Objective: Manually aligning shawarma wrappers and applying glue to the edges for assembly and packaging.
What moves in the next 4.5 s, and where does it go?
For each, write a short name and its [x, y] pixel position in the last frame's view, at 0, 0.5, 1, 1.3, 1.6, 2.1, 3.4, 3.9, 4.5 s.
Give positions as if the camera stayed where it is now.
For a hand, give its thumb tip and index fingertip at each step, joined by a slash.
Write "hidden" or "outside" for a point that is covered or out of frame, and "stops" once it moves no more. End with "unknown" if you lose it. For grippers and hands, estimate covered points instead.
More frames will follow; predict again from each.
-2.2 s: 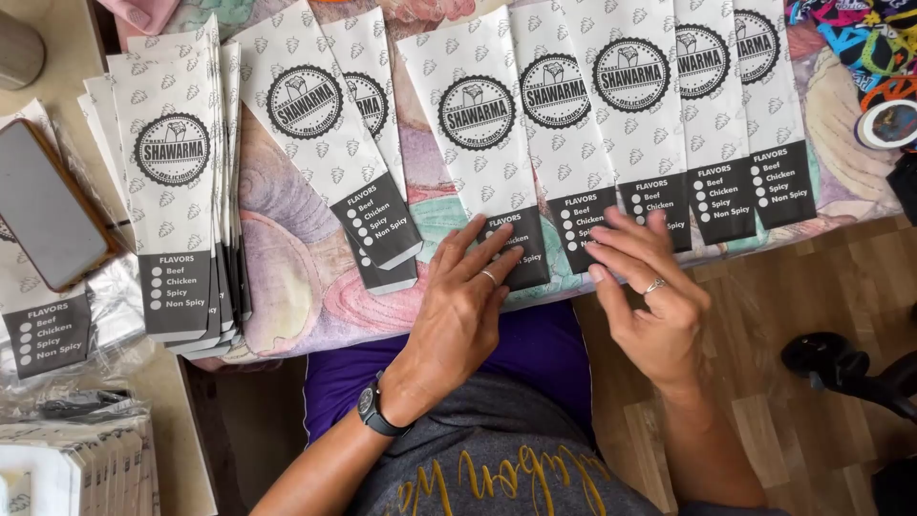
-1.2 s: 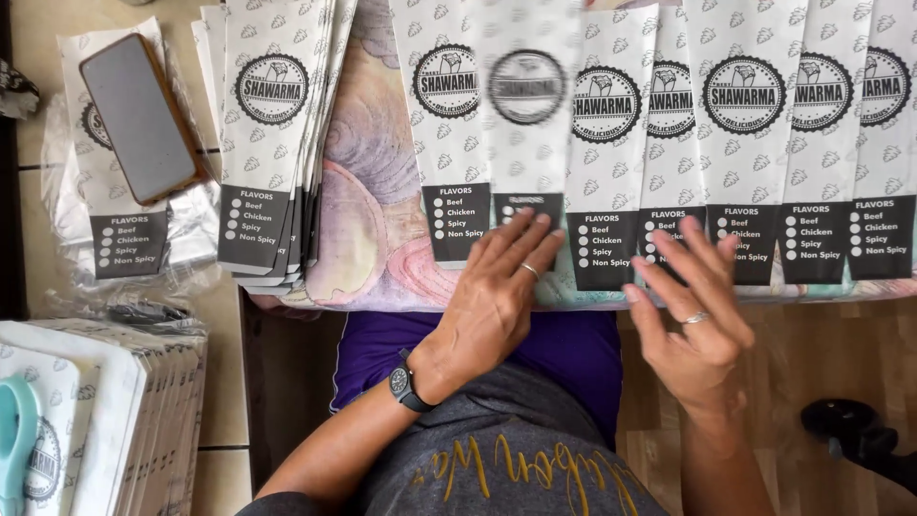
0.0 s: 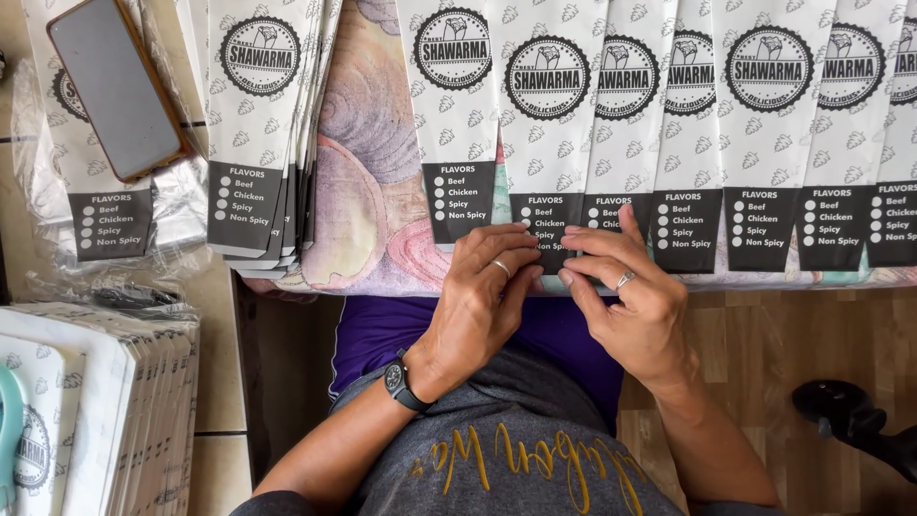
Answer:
shawarma paper wrapper: [456, 97] [461, 104] [469, 122] [469, 128] [468, 128] [480, 127] stops
shawarma paper wrapper: [254, 100] [254, 100] [254, 100] [254, 100] [254, 100] [260, 108] [412, 124] stops
left hand: [542, 263]/[539, 257] [488, 261]/[481, 232] [483, 284]/[478, 256] [471, 286]/[471, 271] [471, 272]/[468, 266] [326, 205]/[305, 169] [412, 266]/[421, 245] [395, 288]/[394, 276] [406, 272]/[395, 262]
right hand: [561, 263]/[564, 264] [564, 271]/[545, 252] [545, 274]/[521, 261] [483, 284]/[486, 273] [483, 269]/[492, 272] [489, 269]/[488, 266] [488, 276]/[480, 264] [409, 290]/[415, 281] [416, 271]/[420, 271]

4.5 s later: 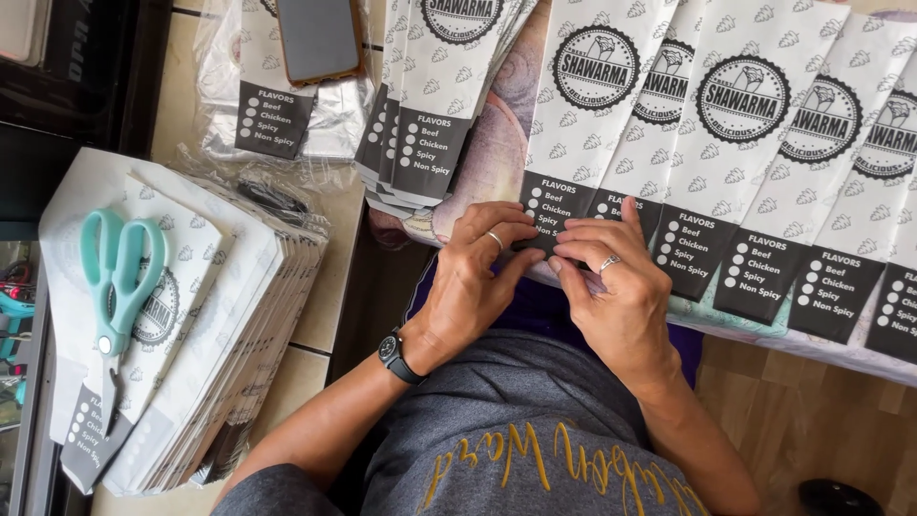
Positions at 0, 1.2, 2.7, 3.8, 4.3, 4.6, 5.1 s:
shawarma paper wrapper: [447, 54] [515, 80] [516, 86] [522, 94] stops
left hand: [542, 248]/[536, 235] [485, 216]/[514, 195] [479, 226]/[468, 210] [856, 266]/outside outside outside outside
right hand: [553, 250]/[559, 251] [557, 256]/[553, 244] [487, 226]/[496, 232] unknown

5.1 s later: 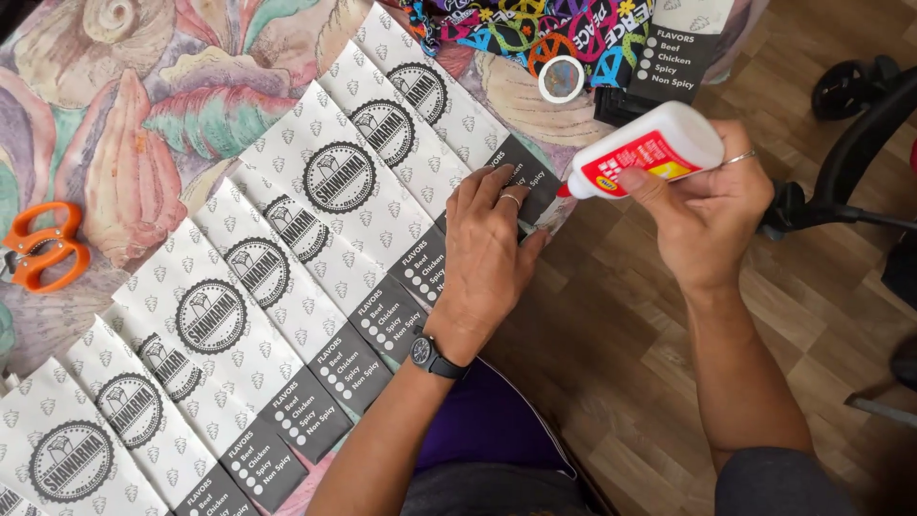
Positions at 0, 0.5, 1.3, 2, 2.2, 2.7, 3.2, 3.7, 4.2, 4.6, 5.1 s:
white glue bottle with red nozzle: [645, 155] [661, 149] [617, 180] [680, 142] [678, 154] [573, 221] [567, 227] [581, 213] [583, 213] [639, 193] [538, 252]
left hand: [543, 237]/[524, 193] [552, 217]/[526, 197] [491, 222]/[522, 192] [490, 203]/[514, 192] [490, 228]/[493, 226] [505, 283]/[488, 237] [514, 279]/[488, 237] [477, 259]/[487, 237] [459, 259]/[485, 237] [436, 259]/[467, 230] [464, 324]/[443, 282]
right hand: [619, 171]/[667, 139] [638, 160]/[690, 138] [595, 193]/[640, 164] [665, 149]/[717, 137] [674, 162]/[712, 135] [558, 237]/[594, 199] [555, 243]/[593, 203] [567, 228]/[609, 197] [569, 228]/[612, 197] [629, 205]/[679, 192] [525, 272]/[556, 227]

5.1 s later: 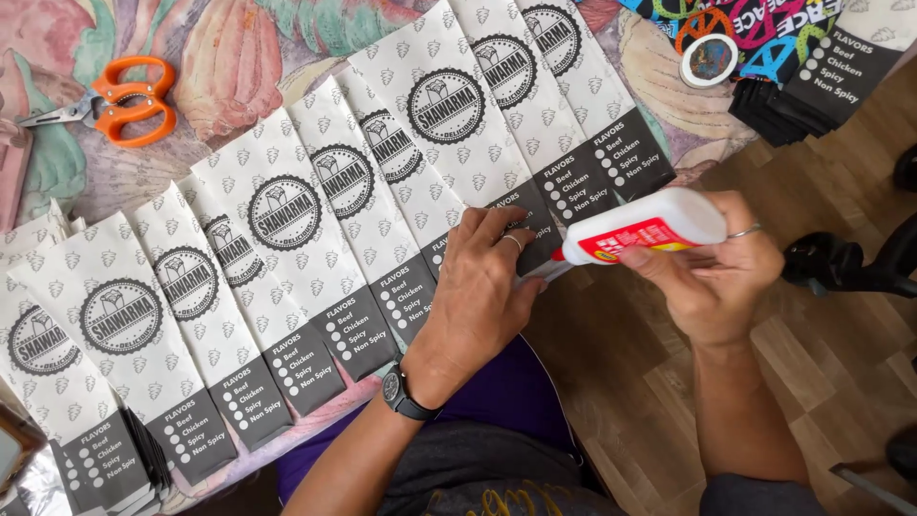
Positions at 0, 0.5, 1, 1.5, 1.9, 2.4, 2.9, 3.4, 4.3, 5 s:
white glue bottle with red nozzle: [642, 229] [680, 220] [603, 248] [653, 235] [542, 274] [587, 258] [598, 246] [509, 289] [468, 306] [450, 311]
left hand: [536, 284]/[529, 236] [543, 272]/[529, 235] [500, 254]/[530, 235] [470, 278]/[471, 272] [487, 318]/[470, 274] [470, 291]/[470, 272] [437, 283]/[463, 272] [422, 338]/[410, 311] [385, 326]/[406, 313] [358, 371]/[344, 347]
right hand: [623, 246]/[670, 209] [666, 234]/[719, 215] [596, 263]/[637, 225] [649, 254]/[699, 228] [531, 301]/[560, 255] [575, 278]/[616, 236] [592, 263]/[636, 230] [503, 313]/[530, 266] [468, 330]/[489, 280] [445, 333]/[471, 288]

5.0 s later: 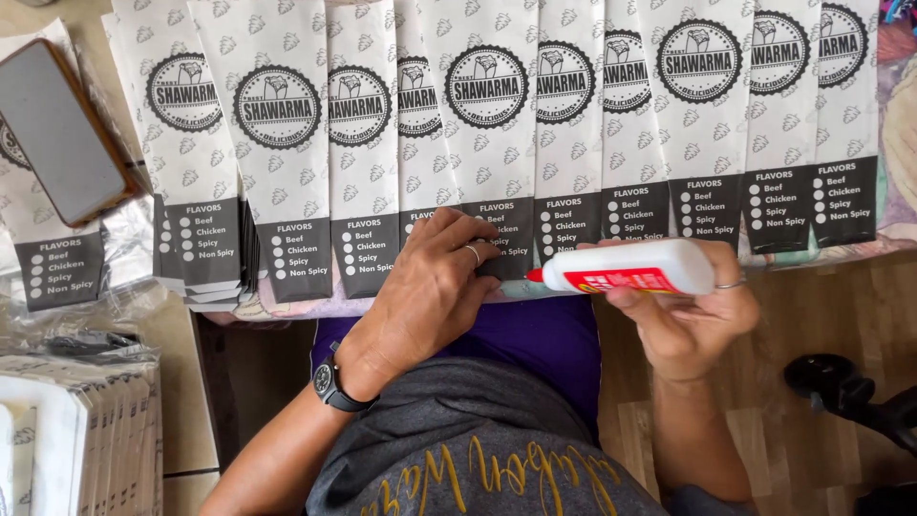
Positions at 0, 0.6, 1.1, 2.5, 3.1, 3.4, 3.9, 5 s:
white glue bottle with red nozzle: [628, 268] [628, 269] [577, 274] [516, 281] [539, 276] [481, 275] [376, 293] [429, 287]
left hand: [498, 282]/[499, 253] [495, 273]/[499, 257] [482, 267]/[495, 257] [426, 291]/[420, 274] [385, 272]/[416, 269] [355, 285]/[351, 274] [347, 315]/[354, 279] [270, 281]/[275, 274]
right hand: [616, 286]/[661, 256] [621, 284]/[668, 255] [574, 293]/[618, 256] [529, 295]/[577, 258] [559, 279]/[607, 246] [509, 281]/[554, 249] [406, 302]/[436, 256] [467, 289]/[511, 252]

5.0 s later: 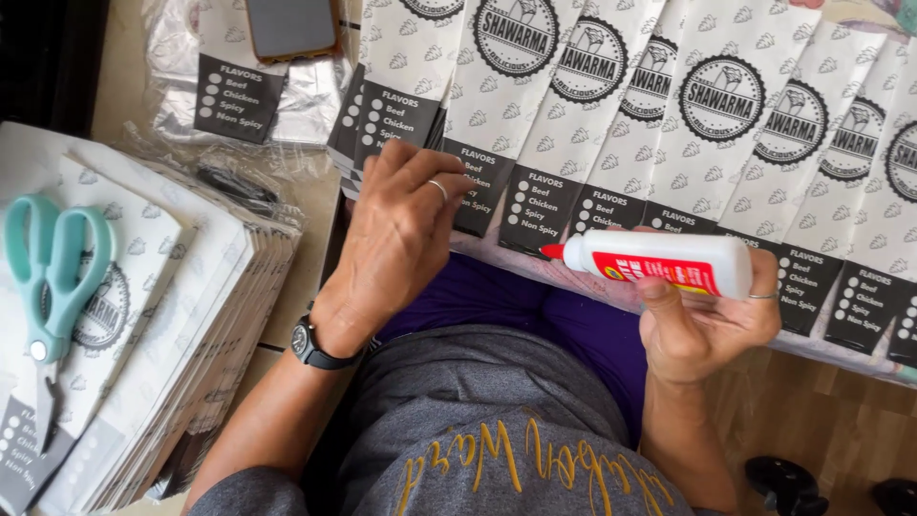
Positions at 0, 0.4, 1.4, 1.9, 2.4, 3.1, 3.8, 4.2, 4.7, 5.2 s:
white glue bottle with red nozzle: [658, 264] [529, 219] [508, 210] [778, 279] outside outside outside stops
left hand: [464, 194]/[475, 189] [433, 235]/[451, 198] [422, 208]/[446, 204] [444, 211]/[473, 207] [678, 231]/[698, 223] outside/[891, 353] outside outside outside outside
right hand: [652, 278]/[705, 261] [520, 238]/[570, 204] [505, 232]/[550, 203] [787, 303]/[811, 275] outside outside outside outside outside outside

